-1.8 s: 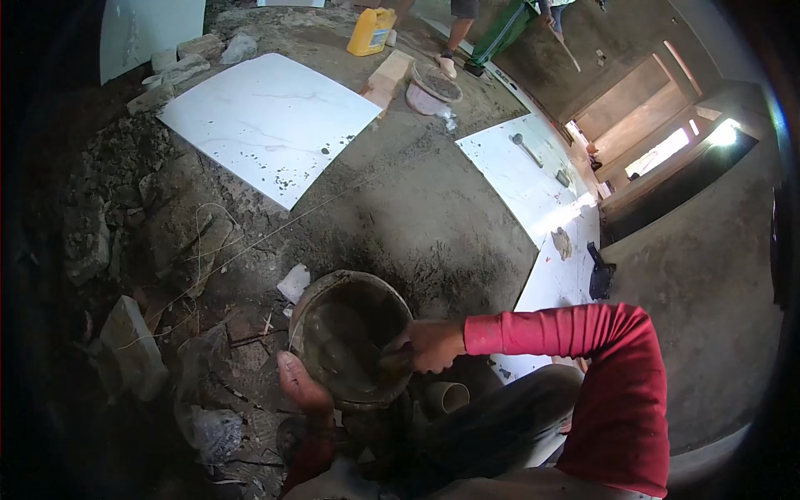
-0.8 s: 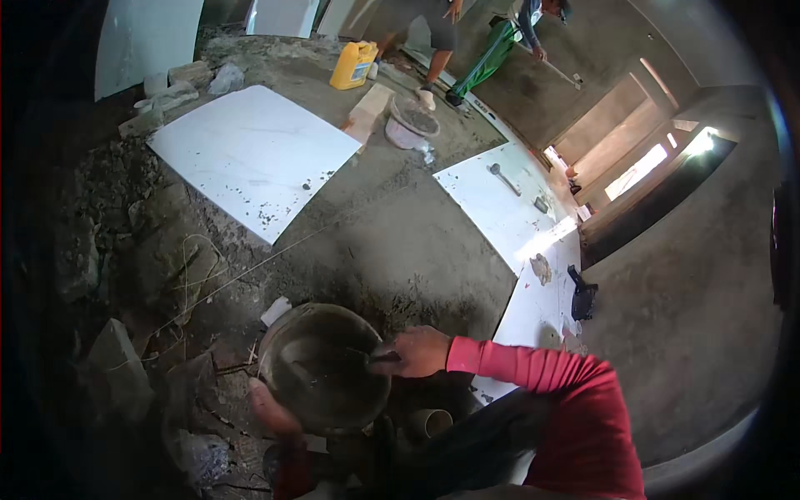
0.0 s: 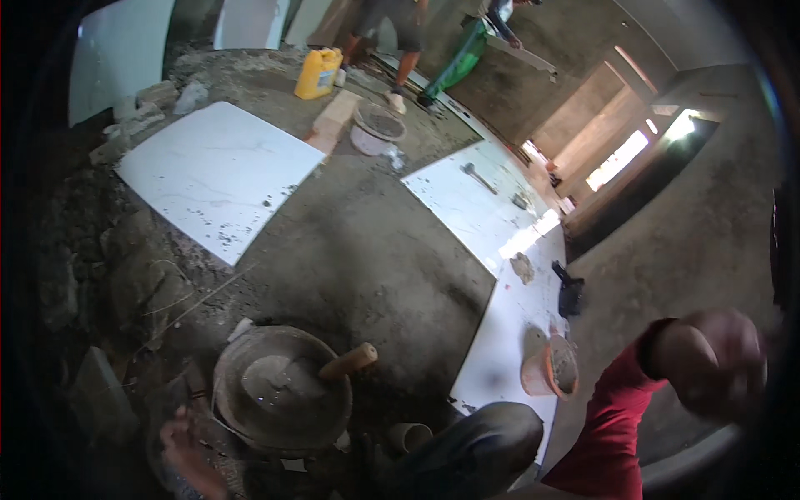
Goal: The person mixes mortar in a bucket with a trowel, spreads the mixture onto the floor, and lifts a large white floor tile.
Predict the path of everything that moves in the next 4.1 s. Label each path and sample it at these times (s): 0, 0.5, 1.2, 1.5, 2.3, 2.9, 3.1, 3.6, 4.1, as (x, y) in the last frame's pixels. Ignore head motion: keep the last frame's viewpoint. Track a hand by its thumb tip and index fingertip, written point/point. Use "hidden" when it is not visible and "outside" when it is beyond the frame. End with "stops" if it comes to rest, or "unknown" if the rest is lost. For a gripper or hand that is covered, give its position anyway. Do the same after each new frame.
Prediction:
mortar-coated grey bucket: (282, 390) (282, 390) (265, 397) (265, 400) (272, 399) (273, 401) (274, 397) (274, 399) (257, 404)
wooden-handled trowel: (321, 374) (321, 374) (293, 388) (299, 398) (292, 385) (292, 423) (281, 401) (300, 399) (232, 418)
left hand: (169, 430)/(174, 415) (253, 438)/(266, 434) (186, 436)/(195, 418) (195, 423)/(208, 397) (205, 418)/(218, 397) (208, 420)/(229, 396) (206, 417)/(220, 394) stops

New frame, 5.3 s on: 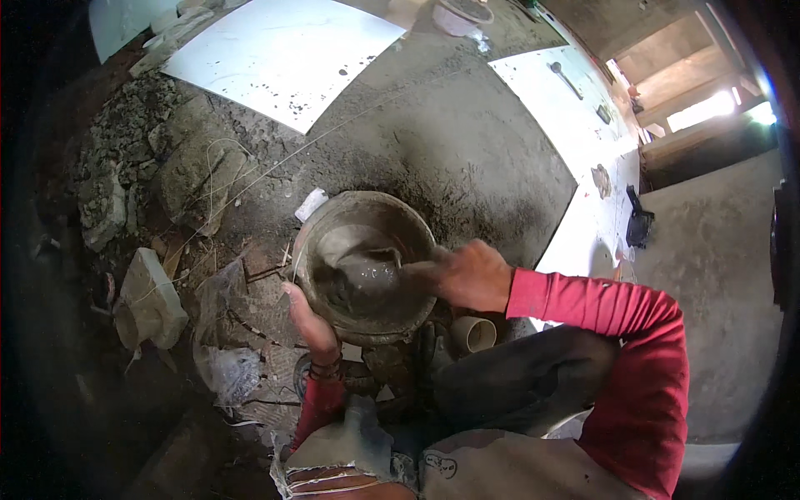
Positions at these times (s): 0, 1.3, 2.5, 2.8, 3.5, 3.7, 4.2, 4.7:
wooden-handled trowel: (398, 267) (395, 263) (399, 270) (407, 246) (438, 291) (412, 252) (404, 298) (400, 250)
left hand: (284, 285)/(309, 259) (295, 279)/(313, 259) (288, 286)/(307, 266) (304, 279)/(308, 264) (305, 277)/(321, 257) (295, 281)/(305, 268) (299, 284)/(312, 264) (299, 292)/(311, 271)
right hand: (440, 282)/(414, 270) (438, 280)/(406, 262) (441, 287)/(412, 273) (447, 265)/(420, 249) (476, 303)/(458, 292) (455, 266)/(431, 256) (447, 305)/(429, 295) (426, 273)/(414, 262)

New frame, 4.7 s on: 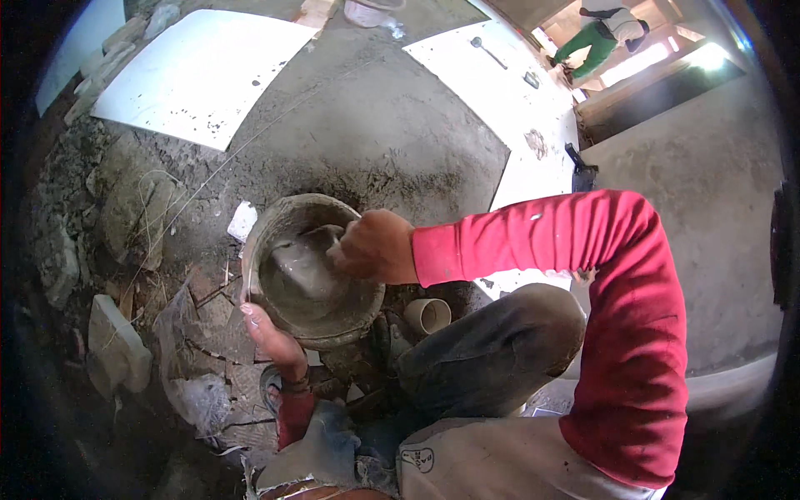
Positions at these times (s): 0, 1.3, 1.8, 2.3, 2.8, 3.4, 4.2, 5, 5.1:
mortar-coated grey bucket: (312, 270) (314, 270) (310, 270) (314, 266) (318, 268) (313, 266) (271, 268) (253, 316) (253, 315)
wooden-handled trowel: (328, 245) (351, 279) (354, 257) (347, 264) (356, 236) (352, 293) (439, 170) (453, 77) (459, 79)
left hand: (242, 307)/(251, 285) (241, 302)/(255, 285) (235, 296)/(244, 280) (238, 297)/(241, 283) (265, 287)/(264, 266) (252, 290)/(260, 280) (186, 286)/(199, 274) (182, 341)/(183, 333) (181, 338)/(185, 331)
right hand: (357, 263)/(345, 255) (381, 290)/(367, 278) (385, 273)/(366, 253) (380, 267)/(369, 255) (383, 234)/(379, 228) (384, 297)/(379, 286) (474, 181)/(463, 177) (464, 87)/(470, 81) (470, 92)/(476, 84)

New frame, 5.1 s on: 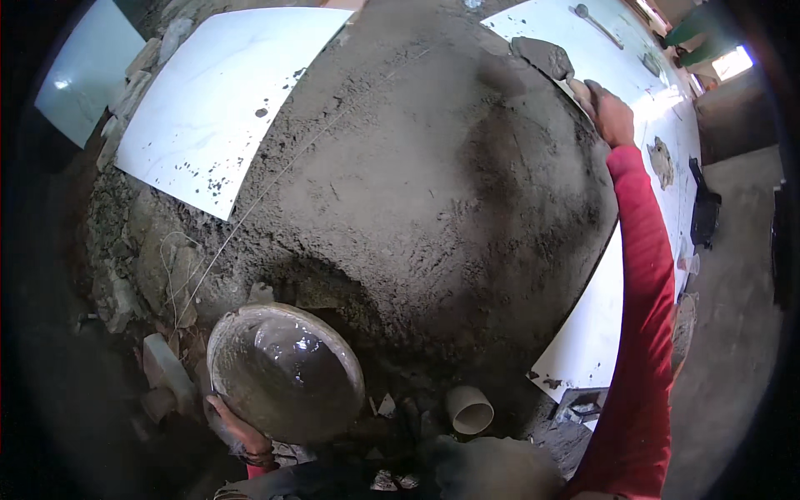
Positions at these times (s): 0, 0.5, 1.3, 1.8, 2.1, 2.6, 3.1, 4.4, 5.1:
mortar-coated grey bucket: (285, 372) (291, 351) (328, 288) (464, 157) (471, 114) (398, 84) (428, 102) (551, 129) (492, 83)
wooden-handled trowel: (564, 74) (612, 144) (426, 275) (548, 242) (605, 216) (601, 132) (637, 180) (565, 184) (621, 163)
left hand: (210, 400)/(220, 381) (198, 384)/(219, 355) (165, 206)/(204, 180) (356, 8)/(380, 23) outside/(403, 6) outside outside/(390, 8) (547, 22)/(535, 37) outside
right hand: (580, 96)/(589, 83) (611, 177)/(621, 159) (469, 292)/(456, 256) (585, 280)/(563, 255) (647, 251)/(623, 223) (633, 164)/(621, 157) (647, 193)/(642, 197) (590, 211)/(590, 194) (642, 177)/(634, 175)

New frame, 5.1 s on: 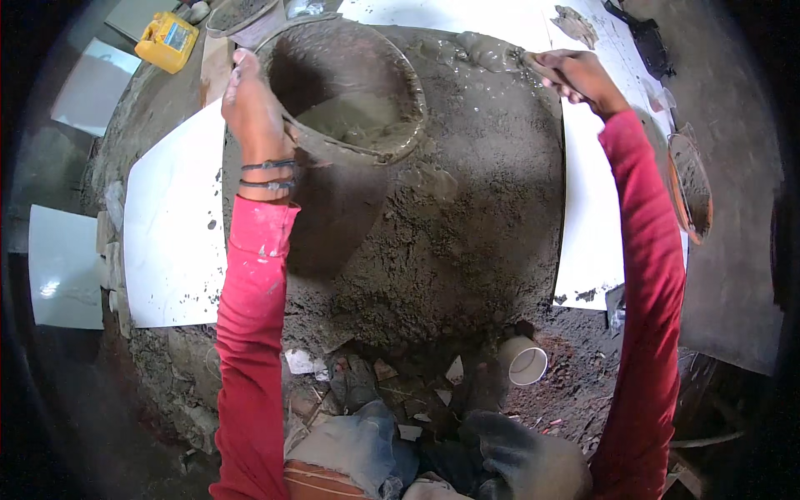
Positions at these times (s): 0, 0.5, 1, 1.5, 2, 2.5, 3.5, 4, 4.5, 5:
mortar-coated grey bucket: (340, 91) (345, 106) (414, 108) (410, 120) (363, 120) (377, 140) (223, 182) (259, 197) (303, 200) (268, 192)
wooden-handled trowel: (520, 59) (563, 78) (480, 116) (545, 163) (572, 209) (491, 148) (367, 240) (474, 202) (390, 203) (538, 273)
left hand: (245, 47)/(264, 51) (246, 57)/(264, 58) (340, 29)/(341, 23) (320, 36)/(334, 32) (250, 51)/(263, 44) (295, 45)/(313, 51) (112, 156)/(137, 154) (146, 157)/(174, 149) (189, 148)/(214, 132) (158, 167)/(157, 155)
right hand: (547, 57)/(541, 60) (582, 98)/(590, 89) (525, 137)/(519, 111) (600, 186)/(583, 177) (592, 255)/(597, 234) (537, 202)/(546, 170) (418, 241)/(409, 216) (549, 257)/(534, 214) (441, 198)/(430, 184) (581, 307)/(581, 274)

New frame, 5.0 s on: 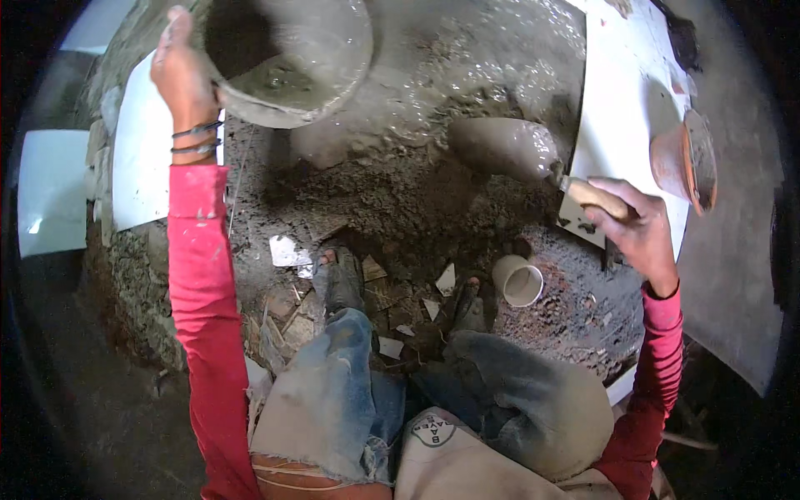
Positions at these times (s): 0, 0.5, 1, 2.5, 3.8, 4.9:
mortar-coated grey bucket: (285, 52) (344, 42) (438, 37) (375, 18) (266, 17) (301, 27)
wooden-handled trowel: (555, 175) (566, 197) (474, 94) (596, 89) outside (603, 17)
left hand: (179, 13)/(175, 13) outside outside outside (174, 11)/(196, 4) (184, 7)/outside
right hand: (594, 219)/(597, 185) (579, 264)/(594, 238) (500, 118)/(496, 94) (584, 131)/(604, 111) outside (617, 48)/(621, 30)

